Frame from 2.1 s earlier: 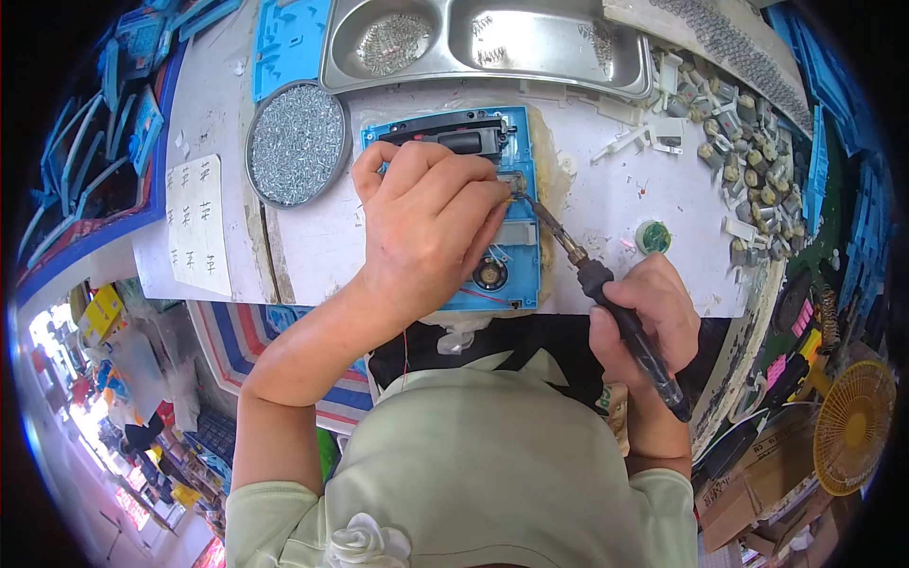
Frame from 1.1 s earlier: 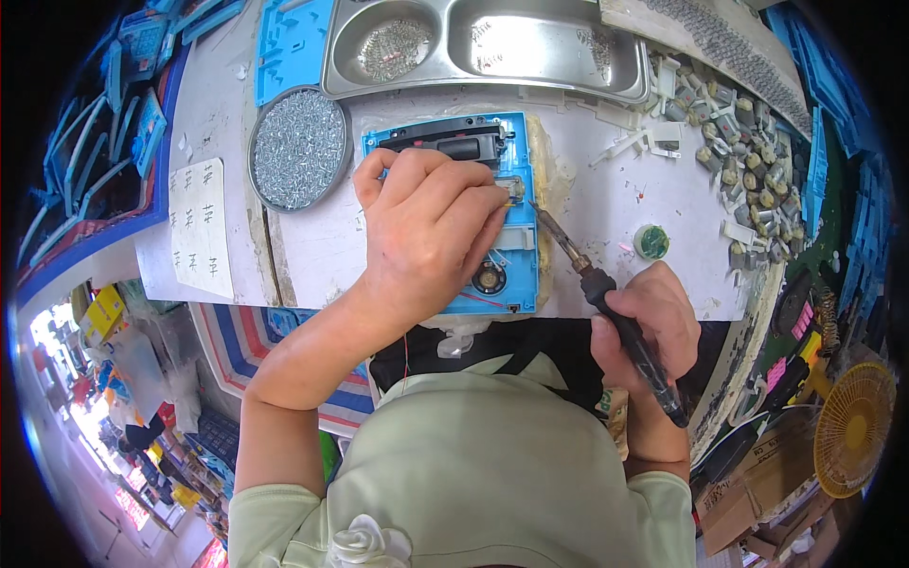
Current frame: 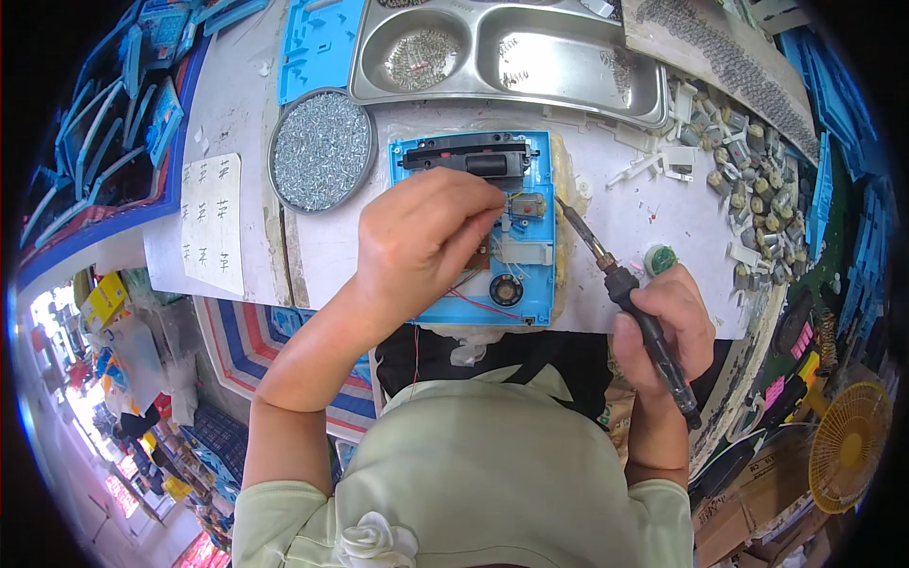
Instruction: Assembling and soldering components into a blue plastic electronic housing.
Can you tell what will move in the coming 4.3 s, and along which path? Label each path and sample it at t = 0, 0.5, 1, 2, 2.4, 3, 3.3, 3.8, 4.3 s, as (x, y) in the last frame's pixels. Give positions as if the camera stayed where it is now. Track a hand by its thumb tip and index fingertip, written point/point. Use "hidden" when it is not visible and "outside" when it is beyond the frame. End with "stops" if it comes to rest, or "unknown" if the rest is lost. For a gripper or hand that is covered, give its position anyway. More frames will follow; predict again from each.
black soldering iron: (631, 301) (625, 304) (617, 299) (617, 300) (641, 297) (677, 277) (659, 269) (527, 141) (548, 155)
short red wire: hidden hidden hidden hidden hidden (452, 193) (460, 191) (474, 186) (501, 185)
left hand: (485, 211)/(494, 199) (505, 218)/(517, 202) (506, 218)/(518, 203) (507, 217)/(521, 199) (445, 207)/(462, 180) (443, 226)/(435, 212) (487, 228)/(482, 210) (476, 200)/(482, 190) (489, 203)/(487, 201)
right hand: (614, 309)/(637, 292) (610, 310)/(632, 293) (603, 308)/(623, 290) (604, 308)/(623, 291) (625, 305)/(648, 286) (667, 298)/(697, 275) (644, 303)/(679, 266) (497, 187)/(494, 112) (511, 203)/(520, 125)

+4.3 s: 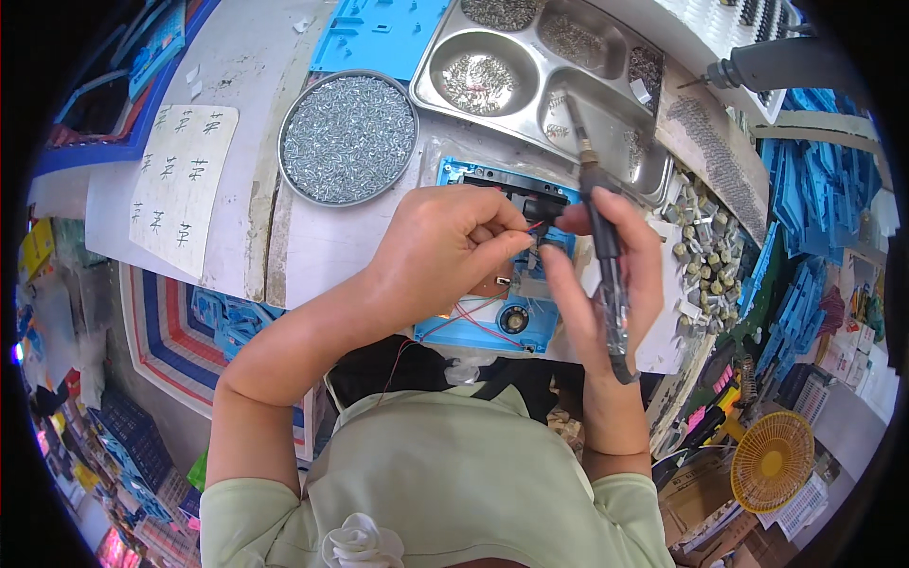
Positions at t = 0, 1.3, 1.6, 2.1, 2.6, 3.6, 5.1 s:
black soldering iron: (601, 220) (600, 325) (588, 321) (585, 316) (587, 321) (589, 307) (661, 352)
short red wire: (535, 227) (518, 223) (518, 221) (519, 220) (518, 219) (512, 221) (499, 223)
left hand: (521, 241)/(518, 238) (501, 228)/(493, 225) (500, 226)/(492, 224) (499, 225)/(491, 223) (500, 226)/(493, 223) (500, 225)/(493, 221) (490, 312)/(510, 305)
right hand: (550, 247)/(592, 192) (574, 335)/(608, 320) (564, 326)/(588, 309) (563, 321)/(579, 306) (568, 325)/(579, 315) (570, 312)/(583, 291) (644, 362)/(673, 344)

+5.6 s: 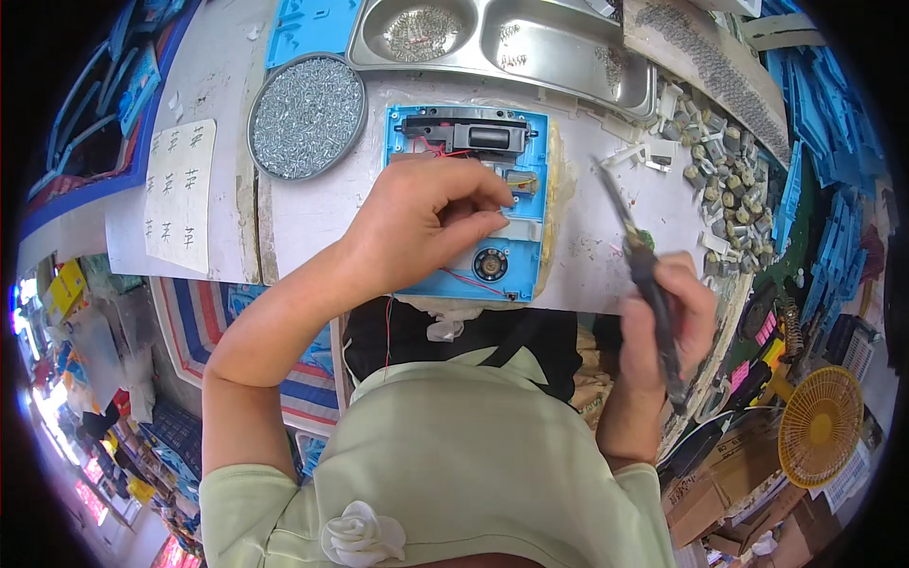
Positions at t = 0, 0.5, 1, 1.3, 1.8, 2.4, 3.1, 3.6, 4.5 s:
black soldering iron: (646, 277) (617, 309) (577, 321) (572, 316) (599, 318) (616, 313) (582, 316) (566, 321) (786, 426)
left hand: (491, 227)/(496, 208) (486, 245)/(494, 233) (475, 250)/(485, 234) (478, 249)/(486, 235) (481, 249)/(483, 236) (486, 252)/(495, 242) (483, 255)/(491, 244) (487, 252)/(487, 243) (470, 248)/(479, 240)
right hand: (619, 299)/(656, 266) (609, 328)/(632, 296) (579, 331)/(591, 305) (573, 328)/(584, 302) (597, 334)/(616, 300) (612, 331)/(634, 295) (581, 332)/(595, 298) (567, 337)/(578, 304) (790, 439)/(792, 438)

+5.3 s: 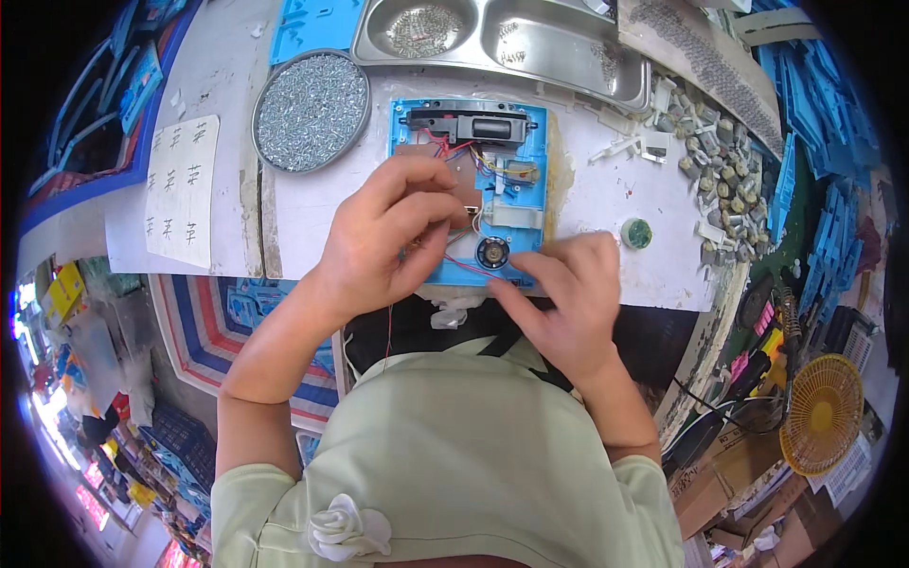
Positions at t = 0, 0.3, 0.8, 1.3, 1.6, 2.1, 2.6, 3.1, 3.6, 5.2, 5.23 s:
blue plastic housing cover: hidden hidden hidden hidden hidden (807, 188) (734, 227) (483, 156) (482, 187) (466, 190) (466, 190)
left hand: (431, 222)/(454, 209) (455, 204)/(482, 193) (479, 193)/(503, 175) (485, 201)/(505, 180) (482, 193)/(498, 175) (487, 177)/(506, 161) (541, 144)/(594, 41) (426, 178)/(425, 134) (446, 205)/(404, 112) (312, 122)/(305, 123) (310, 124)/(301, 126)
right hand: (514, 281)/(532, 263) (538, 213)/(561, 206) (536, 177)/(556, 183) (529, 186)/(543, 182) (543, 216)/(552, 206) (805, 210)/(819, 205) (855, 309)/(871, 256) (557, 222)/(603, 140) (537, 222)/(572, 154) (347, 89)/(352, 83) (346, 90)/(351, 81)

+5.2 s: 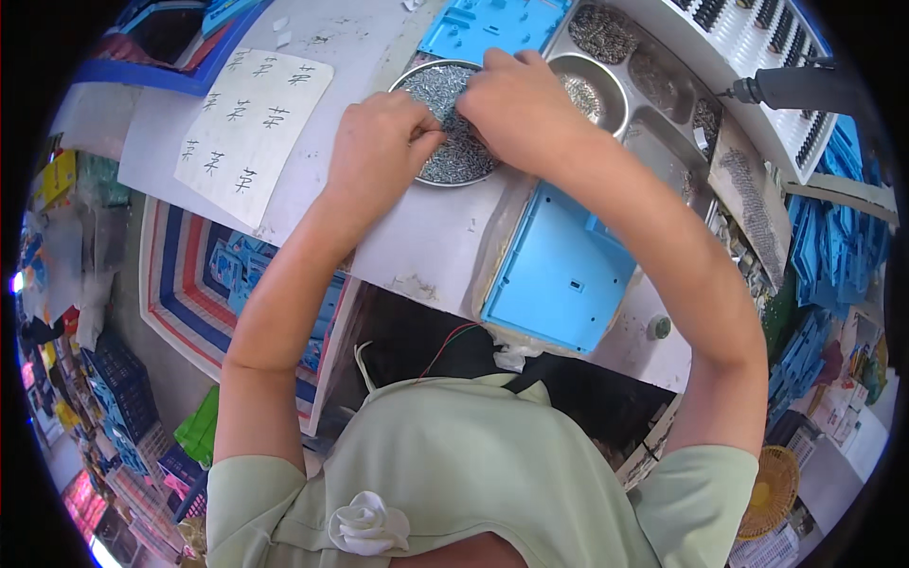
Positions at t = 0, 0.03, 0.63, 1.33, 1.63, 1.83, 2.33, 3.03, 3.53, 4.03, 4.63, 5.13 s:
grey electric screwdriver: (807, 88) (807, 88) (807, 88) (807, 88) (807, 88) (807, 88) (807, 88) hidden hidden (789, 133) (794, 455) (788, 457)
left hand: (435, 130)/(427, 127) (431, 130)/(422, 128) (517, 204)/(502, 198) (515, 202)/(499, 197) (548, 197)/(525, 193) (540, 189)/(516, 183) (448, 112)/(433, 95) (571, 326)/(581, 314) (506, 154)/(503, 132) (430, 105)/(428, 94) (586, 297)/(586, 315) (582, 296)/(574, 314)
right hand: (483, 116)/(487, 112) (475, 114)/(482, 107) (645, 223)/(652, 218) (657, 209)/(666, 204) (628, 279)/(641, 274) (618, 281)/(635, 276) (598, 287)/(615, 268) (651, 302)/(665, 290) (684, 292)/(699, 282) (845, 119)/(806, 60) (760, 517)/(785, 469) (753, 509)/(778, 460)

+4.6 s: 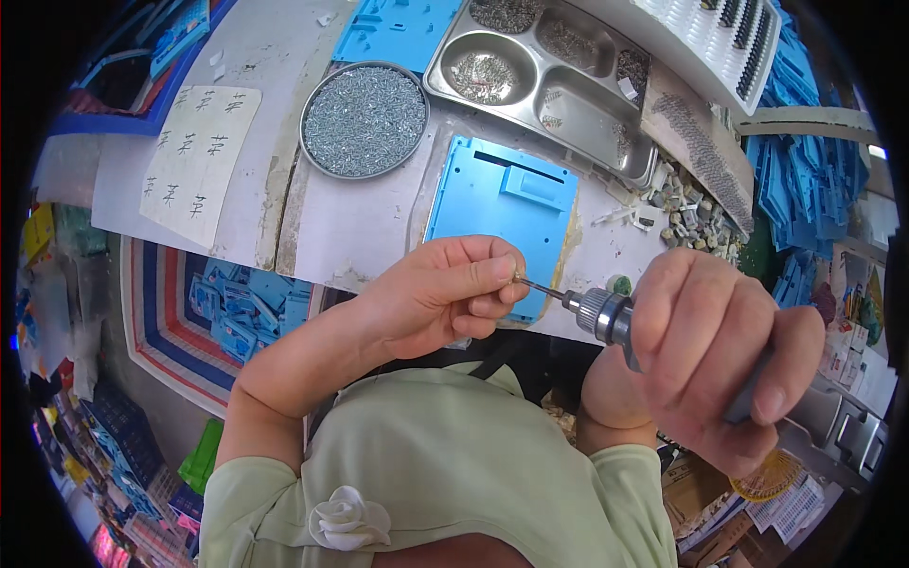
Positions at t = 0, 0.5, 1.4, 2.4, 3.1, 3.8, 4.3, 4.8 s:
grey electric screwdriver: (739, 376) (733, 376) (669, 382) (690, 288) (694, 163) (651, 185) (619, 96) (564, 71)
left hand: (503, 258)/(508, 277) (503, 259)/(499, 280) (501, 256)/(497, 247) (500, 261)/(501, 245) (496, 274)/(506, 254) (472, 215)/(485, 204) (372, 123)/(367, 110) (379, 130)/(366, 132)
right hand: (736, 483)/(761, 413) (723, 472)/(747, 402) (599, 387)/(615, 350) (621, 301)/(652, 291) (609, 138)/(622, 146) (739, 276)/(683, 168) (628, 90)/(568, 44) (459, 69)/(479, 77)

